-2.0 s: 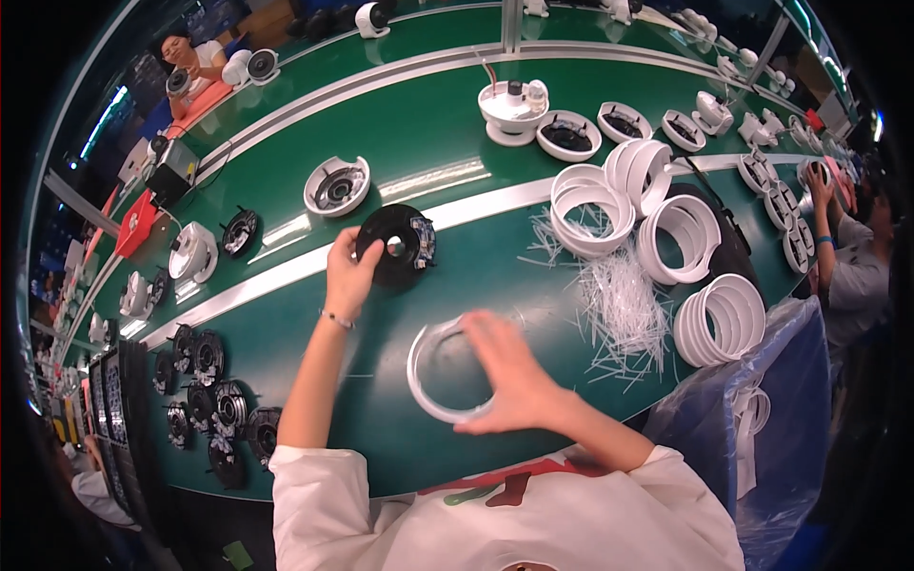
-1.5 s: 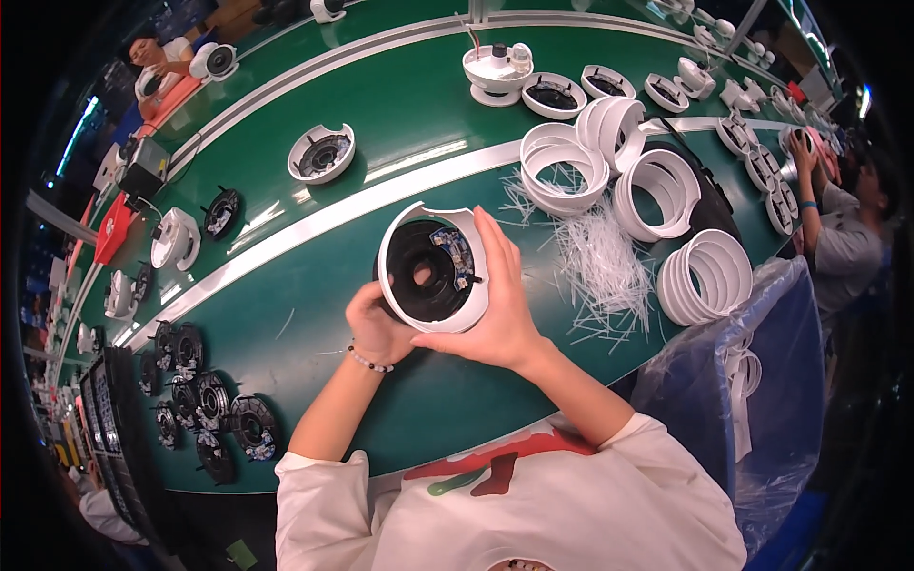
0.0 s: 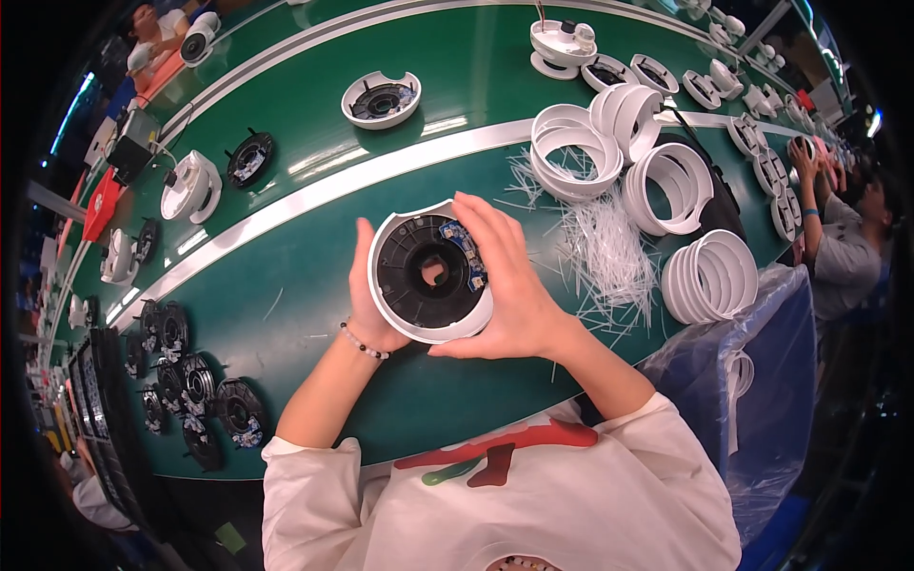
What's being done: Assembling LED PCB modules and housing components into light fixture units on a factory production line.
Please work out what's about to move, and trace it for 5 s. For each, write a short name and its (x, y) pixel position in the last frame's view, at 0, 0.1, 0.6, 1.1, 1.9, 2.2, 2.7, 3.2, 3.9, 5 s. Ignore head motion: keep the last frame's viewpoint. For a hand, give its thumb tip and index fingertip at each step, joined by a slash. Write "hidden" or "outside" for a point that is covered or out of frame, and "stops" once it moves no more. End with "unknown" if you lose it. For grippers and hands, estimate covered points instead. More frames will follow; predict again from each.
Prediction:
black LED module disc: (431, 271) (426, 274) (426, 263) (357, 114) (403, 88) stops
white housing ring: (431, 273) (425, 277) (427, 263) (358, 116) (404, 90) stops
black LED module disc: (250, 158) (250, 158) (250, 158) (250, 158) (297, 137) (317, 183) (361, 258) (341, 264) (372, 314) (368, 333)
white housing ring: (576, 147) (576, 147) (576, 147) (579, 140) (566, 143) (425, 336) (438, 336) (433, 310) (385, 299) (379, 325)
left hand: (361, 222)/(433, 213) (345, 220)/(435, 216) (380, 230)/(426, 211) (314, 116)/(326, 111) (321, 132)/(305, 114) (327, 190)/(318, 174) (349, 272)/(331, 252) (345, 276)/(316, 258) (328, 275)/(379, 257) (308, 284)/(387, 267)
right hand: (444, 339)/(461, 204) (446, 342)/(453, 205) (424, 325)/(470, 203) (554, 187)/(560, 172) (569, 191)/(579, 186) (462, 386)/(462, 380) (457, 398)/(458, 382) (441, 350)/(444, 242) (381, 363)/(416, 232) (404, 375)/(373, 257)

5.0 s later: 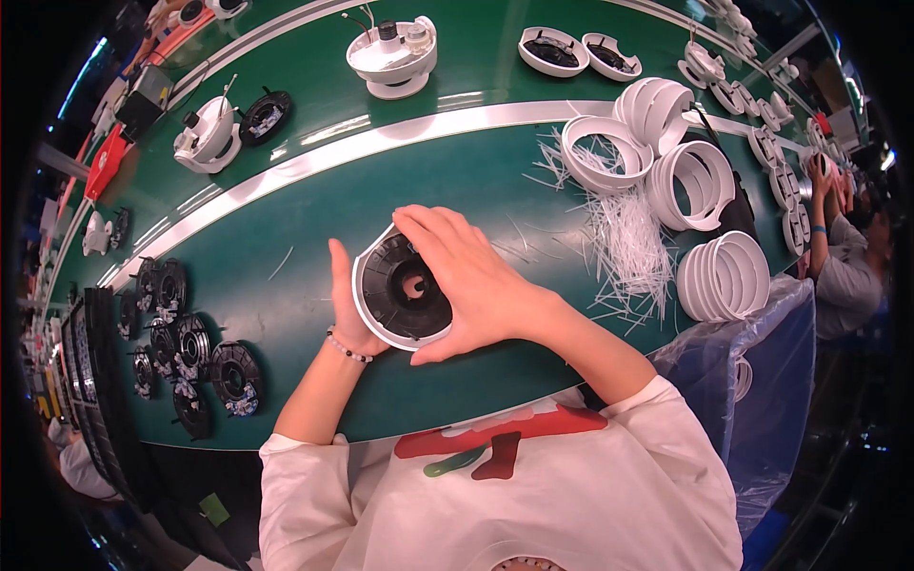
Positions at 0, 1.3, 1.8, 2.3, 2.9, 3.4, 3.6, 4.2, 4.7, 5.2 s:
black LED module disc: (407, 287) (579, 43) stops
white housing ring: (407, 285) (578, 44) stops
black LED module disc: (266, 117) hidden (337, 99) (358, 106) (414, 179) (465, 235) (463, 239) (453, 243) (446, 229) (446, 227)
white housing ring: (606, 151) (630, 138) (449, 318) (459, 315) (523, 233) (465, 232) (461, 239) (450, 242) (445, 227) (451, 231)
left hand: (327, 240)/(413, 229) (334, 50)/(333, 22) (327, 97)/(330, 71) (353, 99)/(347, 81) (397, 183)/(400, 165) (405, 186)/(465, 187) (397, 192)/(462, 186) (398, 212)/(455, 185) (393, 179)/(437, 168) (405, 188)/(440, 200)
right hand: (422, 344)/(405, 214) (615, 197)/(616, 189) (501, 362)/(486, 350) (495, 366)/(493, 363) (490, 300)/(556, 193) (439, 302)/(529, 176) (441, 307)/(517, 176) (429, 308)/(503, 179) (424, 296)/(491, 192) (470, 284)/(478, 233)

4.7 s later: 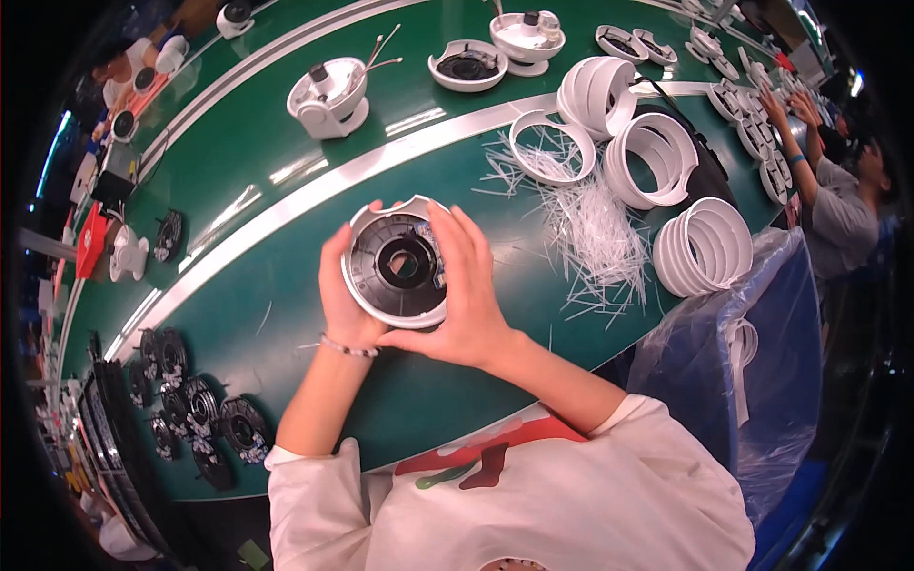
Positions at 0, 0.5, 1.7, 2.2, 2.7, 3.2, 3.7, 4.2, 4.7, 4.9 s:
black LED module disc: (400, 264) (397, 263) (409, 69) stops
white housing ring: (398, 263) (403, 266) (409, 69) stops
black LED module disc: (169, 234) (169, 234) (169, 234) (188, 210) (259, 212) (371, 269) (383, 271) (385, 272) (376, 260) (405, 263)
white housing ring: (551, 147) (551, 147) (420, 227) (389, 358) (412, 238) (387, 257) (388, 264) (387, 268) (378, 253) (407, 253)
left hand: (341, 226)/(383, 206) (357, 231)/(396, 234) (190, 209)/(182, 204) (234, 183)/(219, 185) (294, 216)/(275, 194) (322, 230)/(375, 206) (310, 229)/(392, 210) (346, 258)/(385, 222) (312, 237)/(350, 203) (342, 235)/(368, 231)
right hand: (392, 331)/(429, 223) (429, 313)/(423, 265) (461, 290)/(455, 290) (421, 402)/(364, 324) (401, 310)/(439, 184) (383, 323)/(429, 179) (407, 333)/(396, 182) (400, 326)/(401, 194) (422, 291)/(406, 278) (448, 290)/(430, 275)

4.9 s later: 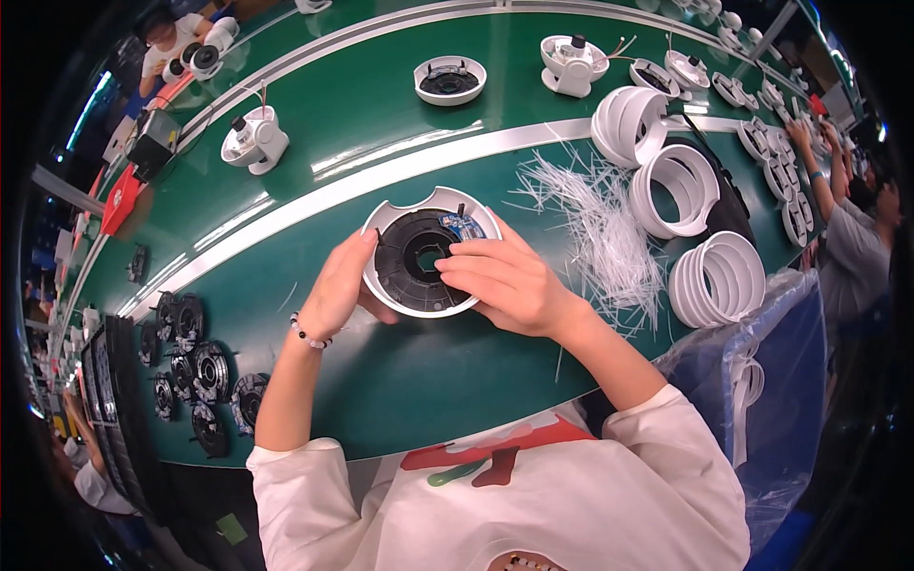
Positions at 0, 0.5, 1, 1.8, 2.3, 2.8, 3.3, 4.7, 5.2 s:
black LED module disc: (427, 260) (390, 104) (607, 68) stops
white housing ring: (430, 253) (389, 102) (607, 68) stops
black LED module disc: (251, 404) (251, 404) (251, 404) (251, 404) (294, 351) (364, 293) (371, 289) (397, 321) (370, 198)
white housing ring: (727, 276) (727, 276) (723, 269) (772, 246) (462, 346) (473, 332) (464, 303) (398, 321) (380, 195)
left hand: (370, 229)/(395, 229) (348, 115)/(354, 124) (318, 145)/(313, 139) (244, 417)/(219, 379) (286, 354)/(276, 342) (350, 299)/(341, 278) (370, 306)/(365, 282) (352, 315)/(405, 271) (303, 199)/(326, 183)
right hand: (464, 293)/(449, 276) (622, 186)/(650, 171) (685, 276)/(702, 267) (747, 251)/(753, 255) (503, 390)/(494, 376) (484, 389)/(463, 293) (468, 361)/(498, 247) (396, 383)/(446, 261) (623, 256)/(670, 219)

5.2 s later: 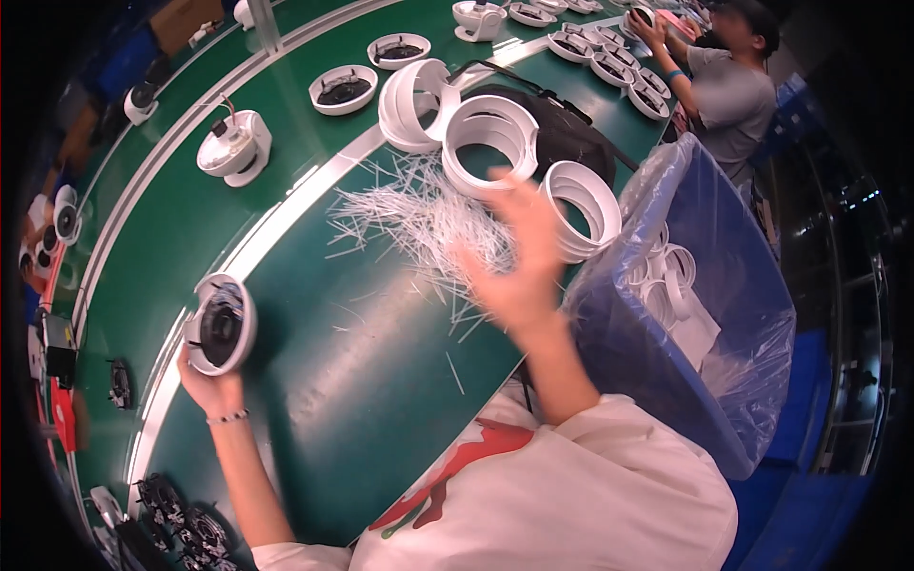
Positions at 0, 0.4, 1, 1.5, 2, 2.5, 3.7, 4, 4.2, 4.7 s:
black LED module disc: (219, 327) (192, 248) (297, 131) stops
white housing ring: (220, 325) (195, 247) (298, 132) stops
black LED module disc: (120, 383) (120, 383) (135, 354) (138, 346) (200, 364) (214, 358) (267, 396) (268, 396) (272, 401) (260, 327)
white housing ring: (583, 204) (591, 208) (341, 407) (362, 394) (360, 434) (336, 396) (282, 383) (278, 388) (282, 394) (258, 321)
left hand: (187, 339)/(199, 313) (162, 262)/(169, 253) (148, 354)/(122, 354) (149, 340)/(141, 341) (202, 371)/(197, 360) (227, 371)/(214, 361) (215, 387)/(238, 348) (195, 399)/(237, 349) (185, 407)/(236, 354) (202, 341)/(224, 301)
right hand: (463, 253)/(491, 193) (578, 213)/(590, 210) (398, 424)/(387, 430) (387, 448)/(376, 438) (385, 456)/(311, 404) (361, 447)/(306, 351) (325, 448)/(232, 354) (325, 444)/(222, 370) (327, 444)/(222, 367) (307, 399)/(287, 272)

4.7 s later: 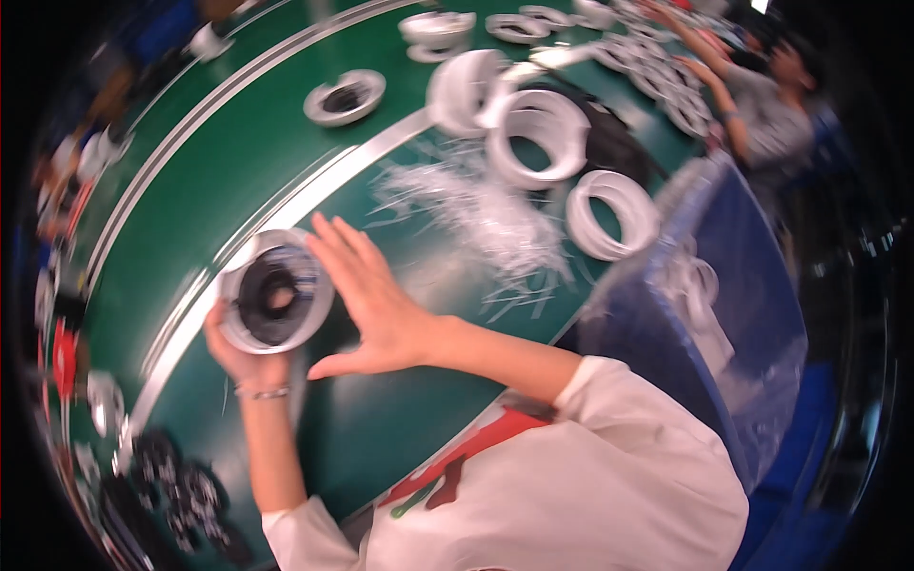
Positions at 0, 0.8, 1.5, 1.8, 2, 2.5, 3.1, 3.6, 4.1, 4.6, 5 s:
black LED module disc: (277, 294) (263, 155) stops
white housing ring: (274, 290) (263, 155) stops
black LED module disc: (198, 496) (198, 496) (244, 454) (252, 445) (241, 414) (281, 323) (322, 344) (324, 348) (324, 346) (309, 352) (311, 319)
white housing ring: (615, 211) (624, 170) (376, 403) (376, 401) (384, 386) (393, 361) (343, 330) (335, 336) (333, 342) (316, 348) (317, 319)
left hand: (215, 303)/(242, 266) (144, 351)/(140, 344) (227, 458)/(209, 450) (237, 435)/(216, 420) (228, 412)/(222, 406) (266, 336)/(256, 320) (274, 348)/(322, 301) (273, 324)/(321, 300) (266, 331)/(321, 296) (256, 348)/(311, 298) (271, 320)/(302, 259)
right hand: (321, 368)/(316, 232) (611, 202)/(618, 194) (437, 408)/(423, 410) (426, 453)/(402, 433) (440, 416)/(437, 405) (410, 410)/(368, 320) (350, 394)/(365, 260) (350, 403)/(354, 262) (346, 409)/(340, 277) (340, 409)/(315, 282) (330, 383)/(346, 245)

